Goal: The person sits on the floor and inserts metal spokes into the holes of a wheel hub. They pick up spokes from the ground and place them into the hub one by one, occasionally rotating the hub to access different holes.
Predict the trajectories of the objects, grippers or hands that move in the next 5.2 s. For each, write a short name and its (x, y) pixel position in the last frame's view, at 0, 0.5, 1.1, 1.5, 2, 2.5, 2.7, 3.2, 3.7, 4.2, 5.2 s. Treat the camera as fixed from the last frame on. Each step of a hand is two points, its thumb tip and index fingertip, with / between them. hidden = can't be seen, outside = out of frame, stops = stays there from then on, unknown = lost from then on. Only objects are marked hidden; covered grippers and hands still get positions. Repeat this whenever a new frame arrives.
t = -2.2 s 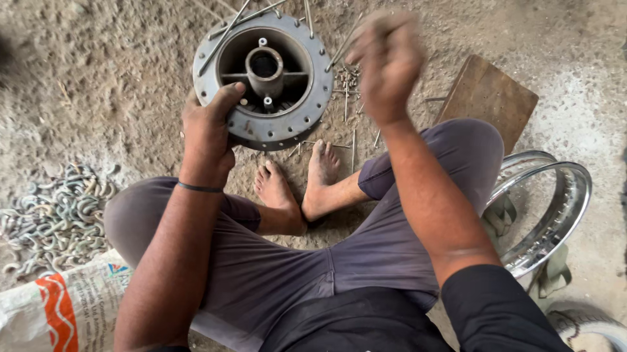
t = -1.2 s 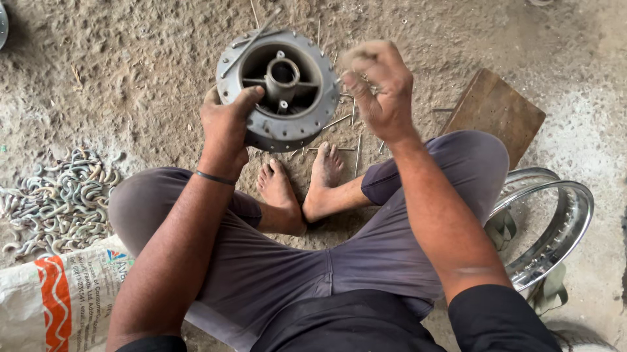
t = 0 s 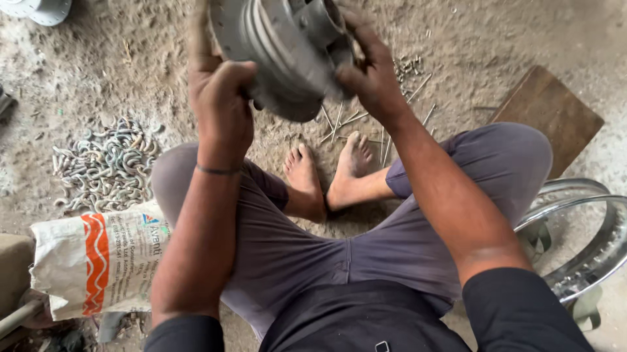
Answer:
grey metal wheel hub: (284, 51) (273, 49) (279, 48) (272, 44) (283, 57) (281, 47) (273, 45) (284, 51) (296, 48) (304, 57) (284, 81)
left hand: (231, 64)/(232, 32) (206, 34)/(238, 41) (207, 34)/(240, 36) (209, 32)/(243, 46) (218, 32)/(239, 70) (212, 32)/(244, 42) (209, 34)/(239, 44) (212, 36)/(242, 45) (231, 38)/(253, 29) (231, 37)/(260, 37) (223, 73)/(251, 81)
right hand: (340, 70)/(342, 19) (387, 44)/(391, 40) (330, 76)/(337, 55) (332, 39)/(338, 35) outside/(434, 4) (350, 77)/(344, 89) (380, 64)/(372, 66) (353, 97)/(361, 76) (348, 88)/(364, 74) (375, 89)/(377, 89) (395, 118)/(399, 125)

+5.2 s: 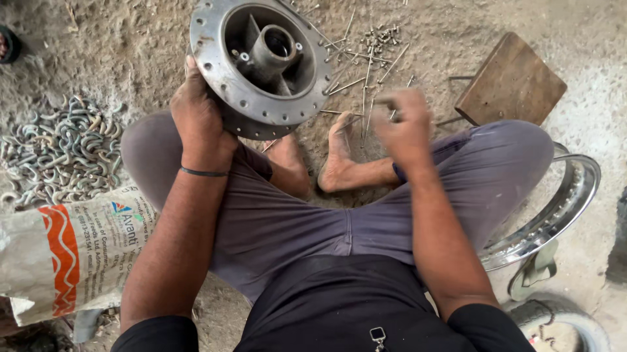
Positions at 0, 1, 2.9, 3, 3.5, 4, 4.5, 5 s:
grey metal wheel hub: (260, 66) (282, 73) (276, 39) (275, 42) (266, 43) (257, 62) (281, 30) (246, 40)
thin metal spoke: hidden hidden (392, 31) (372, 55) (367, 99) hidden hidden hidden
left hand: (186, 59)/(220, 66) (208, 62)/(236, 61) (204, 59)/(233, 65) (207, 53)/(240, 56) (192, 60)/(221, 51) (192, 66)/(213, 55) (209, 50)/(229, 36) (203, 62)/(210, 50)
right hand: (382, 105)/(386, 112) (355, 98)/(360, 83) (411, 25)/(398, 34) (419, 13)/(404, 31) (345, 98)/(367, 61) (337, 60)/(347, 49) (330, 66)/(322, 40) (330, 77)/(336, 62)

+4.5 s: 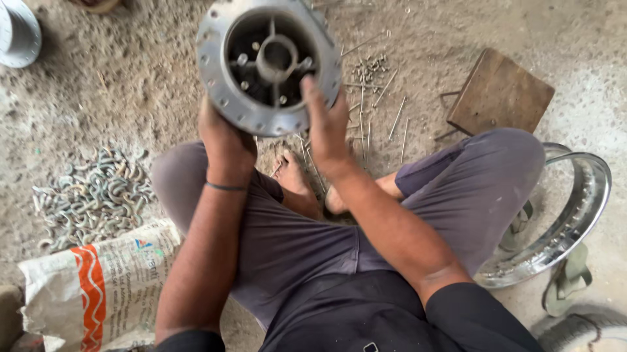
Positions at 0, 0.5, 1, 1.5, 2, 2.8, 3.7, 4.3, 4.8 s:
grey metal wheel hub: (270, 65) (246, 78) (252, 82) (257, 78) (260, 86) (259, 83) (255, 83) (265, 87) (277, 92)
left hand: (214, 88)/(230, 76) (212, 99)/(217, 89) (211, 98)/(218, 85) (209, 96)/(223, 88) (194, 91)/(223, 88) (196, 92)/(223, 90) (192, 95)/(216, 85) (201, 95)/(229, 91) (210, 91)/(237, 101)
right hand: (310, 87)/(307, 69) (317, 99)/(323, 86) (305, 113)/(310, 105) (353, 74)/(358, 83) (327, 83)/(336, 63) (323, 98)/(322, 79) (340, 59)/(335, 49) (309, 45)/(312, 35) (311, 36)/(311, 42)

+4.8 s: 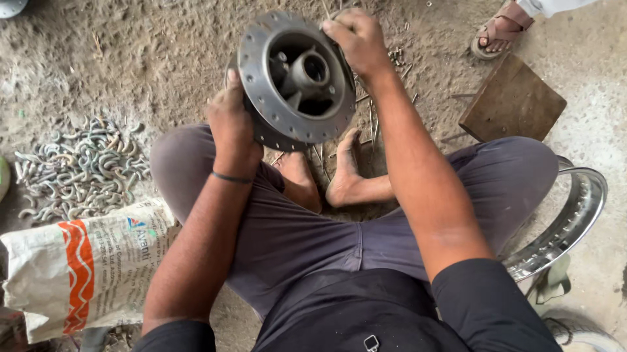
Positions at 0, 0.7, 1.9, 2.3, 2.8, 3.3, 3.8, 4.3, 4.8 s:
grey metal wheel hub: (294, 80) (276, 64) (275, 78) (273, 71) (276, 84) (277, 80) (286, 92) (284, 93) (249, 62)
left hand: (224, 69)/(250, 84) (215, 70)/(238, 72) (217, 80)/(233, 91) (216, 83)/(231, 85) (214, 85)/(234, 93) (222, 92)/(238, 88) (229, 92)/(242, 98) (222, 89)/(242, 99) (206, 88)/(218, 77)
right hand: (334, 27)/(332, 33) (353, 59)/(358, 32) (359, 78)/(359, 71) (365, 86)/(370, 81) (392, 68)/(395, 60) (362, 82)/(363, 50) (353, 89)/(351, 71) (460, 52)/(436, 56) (357, 101)/(359, 100)

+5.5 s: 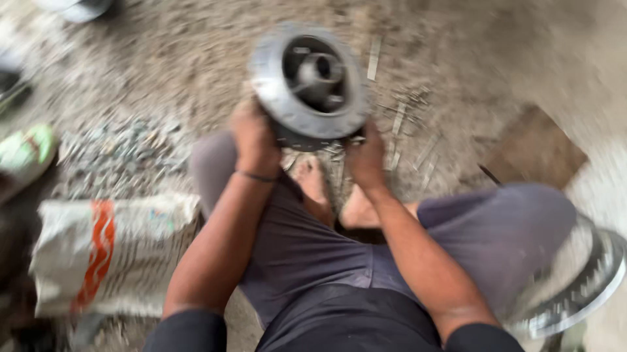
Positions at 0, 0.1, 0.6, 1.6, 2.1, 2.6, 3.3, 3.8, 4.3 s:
grey metal wheel hub: (309, 86) (315, 85) (318, 85) (349, 79) (342, 87) (364, 91) (325, 94) (325, 86) (318, 95)
left hand: (245, 84)/(268, 81) (251, 85)/(275, 85) (263, 85)/(282, 93) (297, 76)/(315, 90) (294, 81)/(310, 94) (309, 77)/(326, 91) (276, 97)/(292, 96) (272, 84)/(286, 87) (272, 90)/(289, 82)
right hand: (341, 131)/(349, 110) (345, 129)/(349, 116) (370, 115)/(370, 117) (375, 111)/(372, 101) (496, 65)/(485, 82) (402, 85)/(398, 90) (405, 111)/(421, 88) (367, 111)/(376, 83) (401, 71)/(403, 62)

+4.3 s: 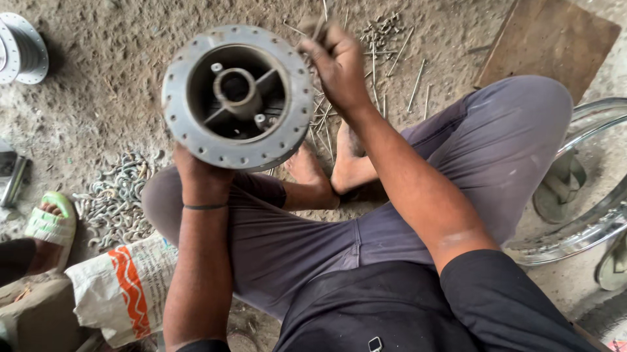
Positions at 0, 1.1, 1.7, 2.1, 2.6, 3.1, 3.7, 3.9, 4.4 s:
grey metal wheel hub: (238, 98) (242, 106) (239, 107) (257, 107) (264, 117) (290, 105) (304, 88) (275, 103) (285, 124)
thin metal spoke: hidden hidden hidden hidden hidden hidden (396, 23) (375, 8) hidden
left hand: (184, 116)/(201, 97) (188, 123)/(199, 109) (192, 124)/(206, 109) (205, 123)/(220, 109) (211, 127)/(228, 114) (236, 108)/(251, 113) (242, 83)/(266, 95) (239, 91)/(247, 106) (269, 109)/(264, 110)
right hand: (305, 39)/(305, 26) (305, 94)/(302, 88) (366, 40)/(368, 16) (299, 91)/(295, 70) (310, 83)/(304, 79) (327, 51)/(322, 53) outside (358, 21)/outside (498, 61)/(500, 52)

